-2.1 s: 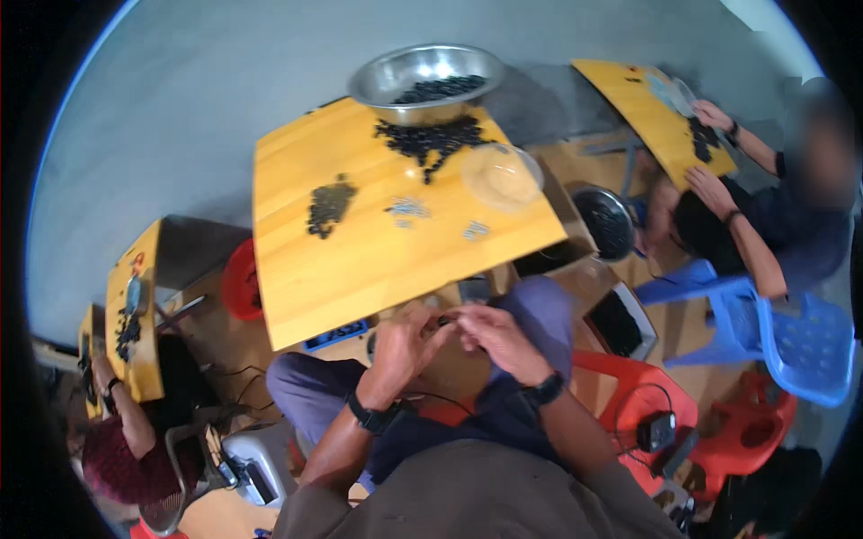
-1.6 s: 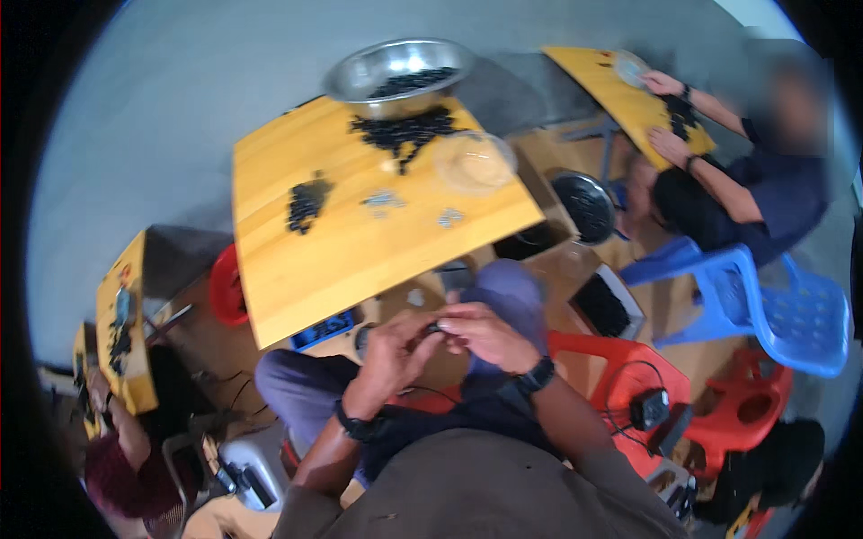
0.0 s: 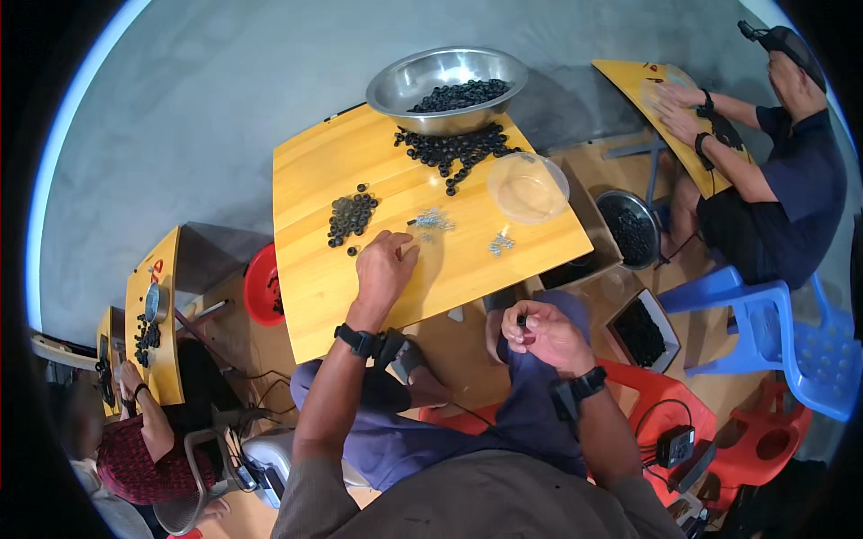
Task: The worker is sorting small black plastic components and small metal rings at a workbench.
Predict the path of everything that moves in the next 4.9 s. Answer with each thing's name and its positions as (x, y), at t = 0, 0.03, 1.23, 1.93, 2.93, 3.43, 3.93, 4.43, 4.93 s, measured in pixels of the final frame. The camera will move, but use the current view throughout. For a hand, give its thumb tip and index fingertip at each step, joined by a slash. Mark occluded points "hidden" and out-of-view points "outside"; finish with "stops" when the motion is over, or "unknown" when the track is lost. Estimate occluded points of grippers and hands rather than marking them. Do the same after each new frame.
black plastic ring cap: (522, 321) (521, 321) (525, 320) (526, 318) hidden hidden hidden (518, 376) (501, 377)
left hand: (411, 252)/(406, 246) (412, 250)/(408, 244) (449, 246)/(438, 244) (436, 246)/(433, 246) (476, 410)/(483, 399) (489, 419)/(503, 409) (492, 421)/(511, 400) (387, 269)/(380, 257) (432, 319)/(431, 315)
right hand: (532, 322)/(515, 324) (532, 322)/(515, 324) (534, 320)/(516, 323) (536, 319)/(518, 321) (496, 384)/(482, 382) (500, 389)/(488, 391) (509, 372)/(514, 376) (525, 376)/(512, 380) (508, 380)/(493, 378)

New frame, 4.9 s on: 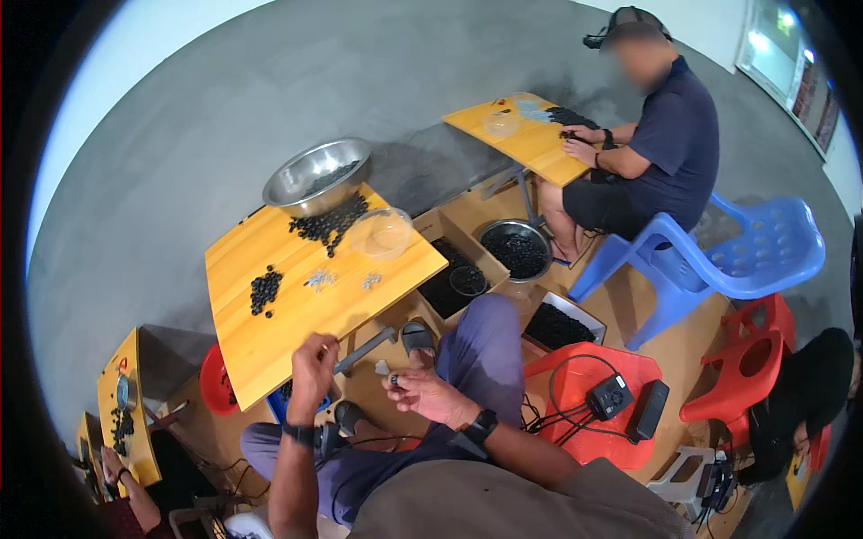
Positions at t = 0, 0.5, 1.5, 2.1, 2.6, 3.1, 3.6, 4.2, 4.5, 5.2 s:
black plastic ring cap: (394, 381) (384, 385) (385, 392) (390, 401) (385, 400) (391, 401) hidden hidden hidden hidden
left hand: (330, 350)/(329, 347) (379, 394)/(377, 385) (380, 402)/(377, 396) (385, 412)/(384, 401) (381, 408)/(382, 401) (391, 408)/(392, 397) (388, 397)/(385, 392) (396, 381)/(399, 388) (405, 380)/(402, 385) (374, 418)/(373, 414)
right hand: (401, 382)/(388, 384) (393, 383)/(380, 383) (398, 392)/(379, 393) (396, 399)/(384, 398) (393, 400)/(380, 404) (393, 398)/(386, 407) (398, 394)/(390, 401) (394, 400)/(392, 410) (400, 399)/(396, 402) (472, 259)/(469, 257)

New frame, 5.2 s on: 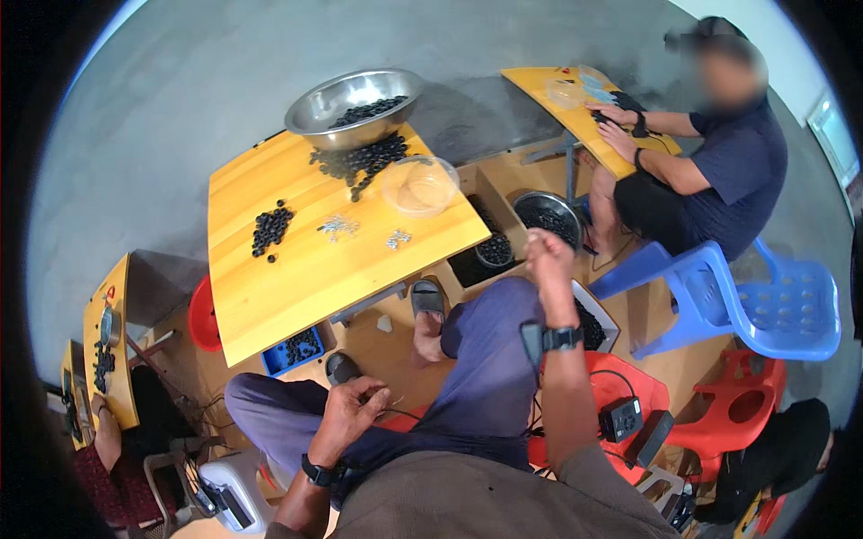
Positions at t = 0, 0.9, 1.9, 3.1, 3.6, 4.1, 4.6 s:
black plastic ring cap: (271, 259) hidden (492, 293) (487, 297) (466, 307) (420, 336) (410, 349)
left hand: (384, 394)/(383, 389) (291, 272)/(288, 267) (326, 240)/(322, 239) (311, 264)/(308, 255) (331, 283)/(330, 283) (404, 347)/(404, 337) (396, 358)/(393, 352)
right hand: (528, 239)/(523, 235) (508, 281)/(491, 275) (494, 297)/(482, 301) (493, 300)/(485, 305) (471, 309)/(461, 313) (424, 337)/(411, 336) (412, 349)/(403, 349)

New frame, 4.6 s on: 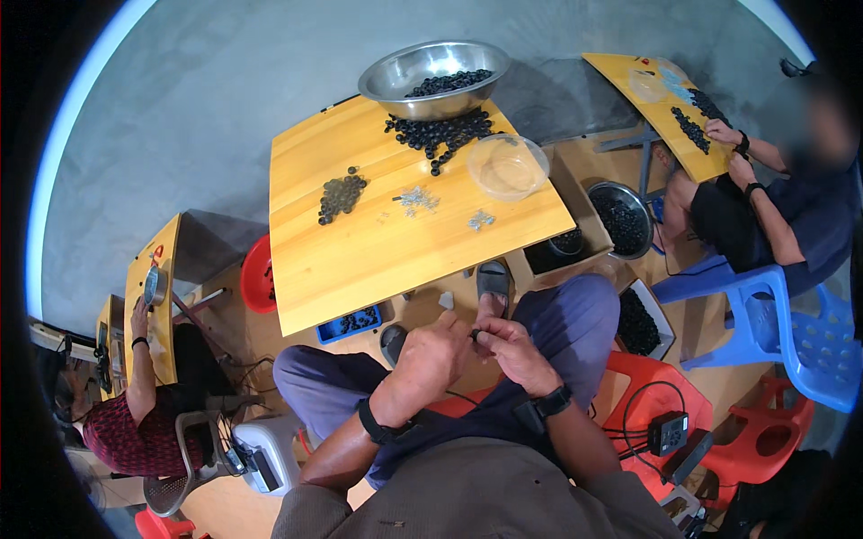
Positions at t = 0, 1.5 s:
black plastic ring cap: (475, 336) (528, 309)
left hand: (462, 346)/(460, 340) (322, 217)/(321, 213)
right hand: (478, 337)/(468, 336) (536, 307)/(527, 320)

